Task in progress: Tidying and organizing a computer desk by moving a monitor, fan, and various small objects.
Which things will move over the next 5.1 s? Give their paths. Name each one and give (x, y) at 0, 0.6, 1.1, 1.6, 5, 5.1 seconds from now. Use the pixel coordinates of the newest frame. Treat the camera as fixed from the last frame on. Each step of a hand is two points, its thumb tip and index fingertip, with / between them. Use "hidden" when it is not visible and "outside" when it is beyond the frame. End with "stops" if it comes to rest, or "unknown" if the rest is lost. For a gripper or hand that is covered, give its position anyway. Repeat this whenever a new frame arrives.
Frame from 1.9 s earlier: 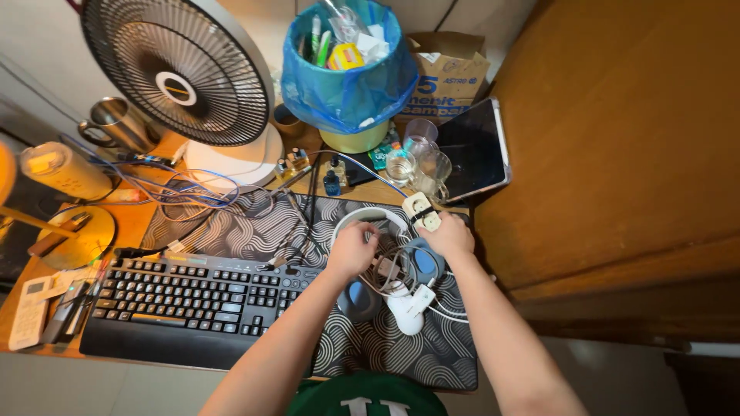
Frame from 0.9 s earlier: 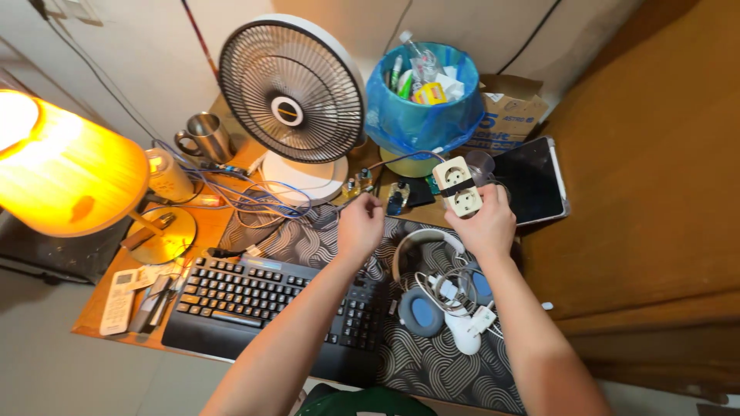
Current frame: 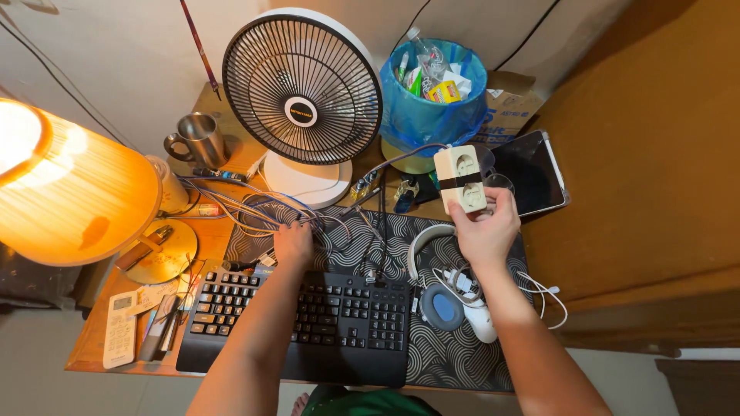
cream two-socket power strip with long cord: (460, 180) (463, 161) (487, 162) (494, 164) hidden (107, 89)
left hand: (306, 240)/(305, 232) (284, 179)/(282, 185) (282, 160)/(278, 155) (307, 161)/(307, 169) (84, 69)/(92, 90) (133, 107)/(138, 125)
right hand: (451, 202)/(478, 193) (469, 180)/(473, 184) (509, 179)/(495, 183) (535, 190)/(503, 180) (111, 74)/(128, 72) (112, 76)/(132, 75)

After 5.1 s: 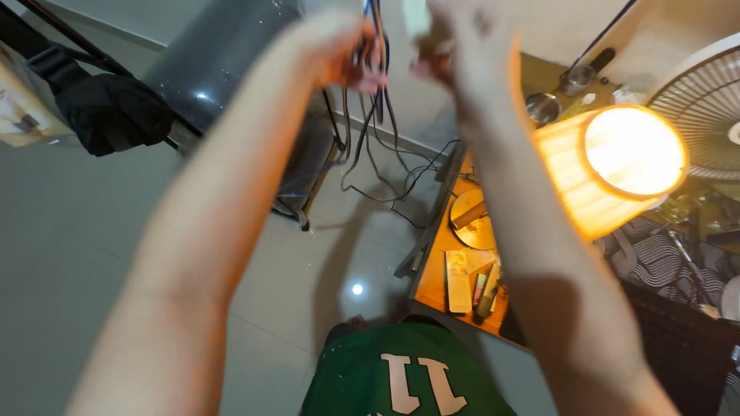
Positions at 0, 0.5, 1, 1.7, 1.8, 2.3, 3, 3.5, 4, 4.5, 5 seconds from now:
cream two-socket power strip with long cord: (416, 17) (366, 171) (388, 218) (420, 209) (426, 203) (432, 197) (418, 206) (411, 195) (379, 249) (322, 198) (323, 200)
left hand: (377, 35)/(374, 58) (357, 176)/(354, 179) (361, 216)/(359, 215) (345, 204)/(340, 202) (343, 194)/(336, 192) (331, 112)/(325, 122) (325, 115)/(319, 127) (329, 124)/(319, 133) (342, 196)/(330, 204) (179, 107)/(180, 124) unknown
right hand: (442, 7)/(445, 9) (360, 181)/(370, 187) (379, 221)/(382, 239) (409, 212)/(419, 222) (415, 207)/(424, 214) (424, 203)/(431, 211) (415, 206)/(429, 218) (403, 196)/(424, 197) (382, 253)/(392, 257) (368, 224)/(365, 222) (344, 227)/(343, 236)

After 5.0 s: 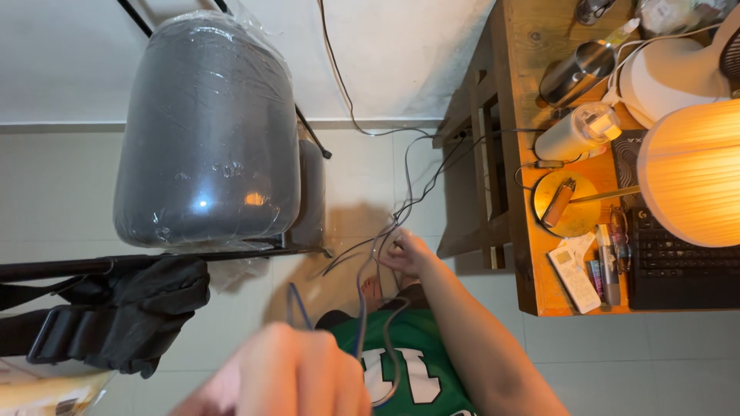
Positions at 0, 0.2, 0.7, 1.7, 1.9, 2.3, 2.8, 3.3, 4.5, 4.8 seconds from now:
cream two-socket power strip with long cord: (400, 244) (401, 245) (402, 246) (405, 262) (405, 259) (413, 241) (420, 222) (425, 257) (380, 264) (380, 264)
right hand: (396, 238)/(393, 244) (370, 249)/(364, 252) (431, 195)/(425, 193) (492, 168)/(435, 139) (509, 197)/(455, 183) (415, 144)/(417, 143) (478, 89)/(467, 112) (430, 187)/(441, 206) (418, 300)/(411, 296) (422, 299)/(416, 295)

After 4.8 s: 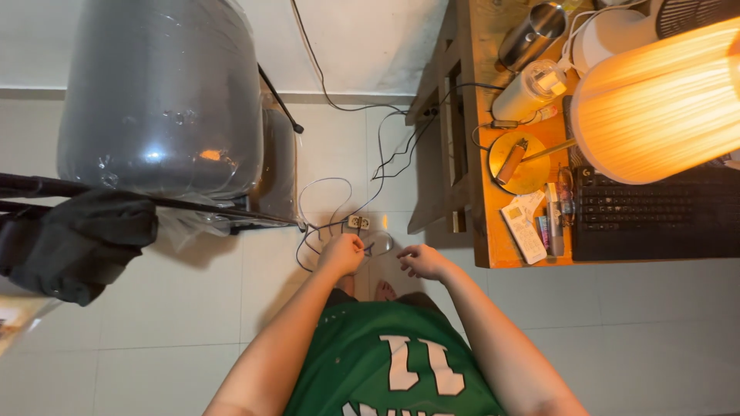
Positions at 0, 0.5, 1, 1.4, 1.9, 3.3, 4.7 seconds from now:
table lamp with pleated shade and brass base: (647, 110) (647, 110) (647, 110) (647, 110) (647, 110) (647, 110) outside
white tumbler with clear lid: (528, 90) (528, 90) (528, 90) (528, 90) (528, 90) outside (460, 11)
left hand: (360, 251)/(360, 248) (324, 258)/(319, 231) (361, 232)/(360, 218) (363, 219)/(363, 210) (398, 171)/(398, 161) (515, 48)/(502, 17) (450, 68)/(432, 33)
right hand: (404, 260)/(399, 257) (408, 270)/(403, 268) (420, 228)/(414, 225) (423, 224)/(418, 222) (467, 190)/(460, 193) (505, 166)/(512, 169) (535, 132)/(526, 130)

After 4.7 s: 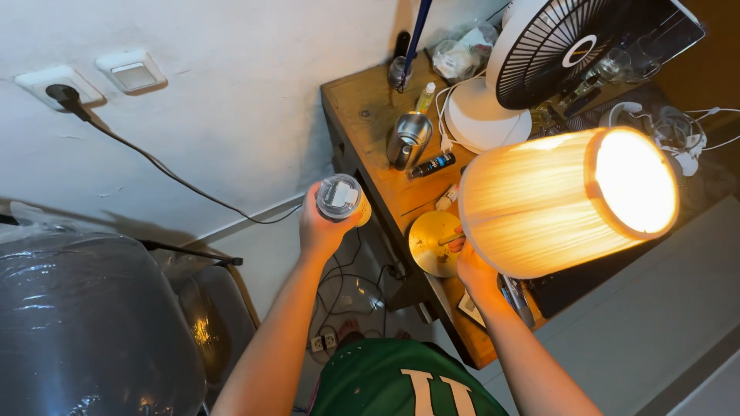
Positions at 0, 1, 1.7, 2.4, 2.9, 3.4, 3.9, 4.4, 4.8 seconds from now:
table lamp with pleated shade and brass base: (549, 208) (136, 118) (130, 45) (79, 57) (64, 54) outside outside (154, 5) (176, 20)
white tumbler with clear lid: (342, 200) (238, 214) (406, 263) (431, 271) stops
left hand: (360, 213)/(329, 183) (257, 230)/(212, 198) (383, 299)/(377, 239) (401, 311)/(387, 239) (306, 165)/(319, 161) (336, 163)/(355, 161) (341, 148)/(356, 155) (339, 159)/(344, 166) (338, 180)/(337, 180)
right hand: (467, 231)/(459, 229) (343, 125)/(336, 136) (353, 112)/(348, 112) (353, 114)/(350, 122) (348, 109)/(350, 133) (351, 89)/(354, 108) (368, 84)/(374, 111) (355, 104)/(364, 128) (353, 130)/(353, 141)

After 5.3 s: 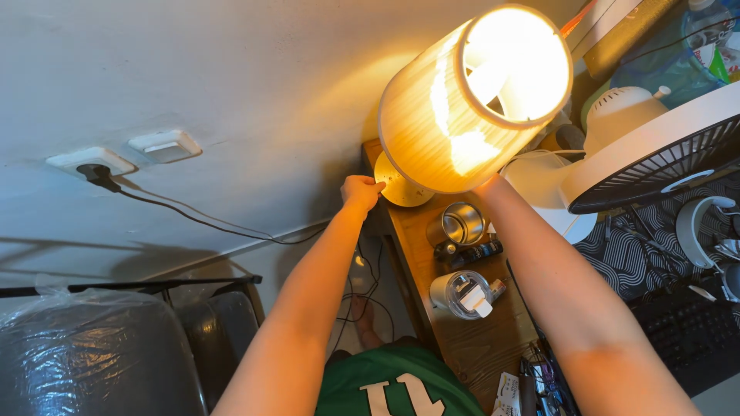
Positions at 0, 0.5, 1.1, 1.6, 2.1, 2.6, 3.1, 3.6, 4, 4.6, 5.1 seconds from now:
table lamp with pleated shade and brass base: (460, 116) (439, 118) (444, 116) (431, 119) (432, 122) (431, 119) (442, 123) (435, 126) (432, 126) (428, 126) (449, 102)
left hand: (384, 185)/(377, 186) (398, 212)/(377, 170) (397, 207)/(379, 165) (392, 202)/(373, 161) (392, 208)/(373, 167) (391, 208)/(372, 169) (393, 209)/(379, 166) (393, 208)/(380, 166) (390, 208)/(378, 165) (389, 209)/(380, 166) (403, 185)/(382, 150)
right hand: (441, 142)/(427, 145) (446, 159)/(433, 153) (427, 187)/(424, 173) (424, 186)/(421, 170) (422, 168)/(420, 153) (423, 168)/(419, 157) (430, 165)/(429, 149) (417, 169)/(421, 151) (406, 177)/(411, 161) (399, 170)/(407, 158) (428, 163)/(427, 157)

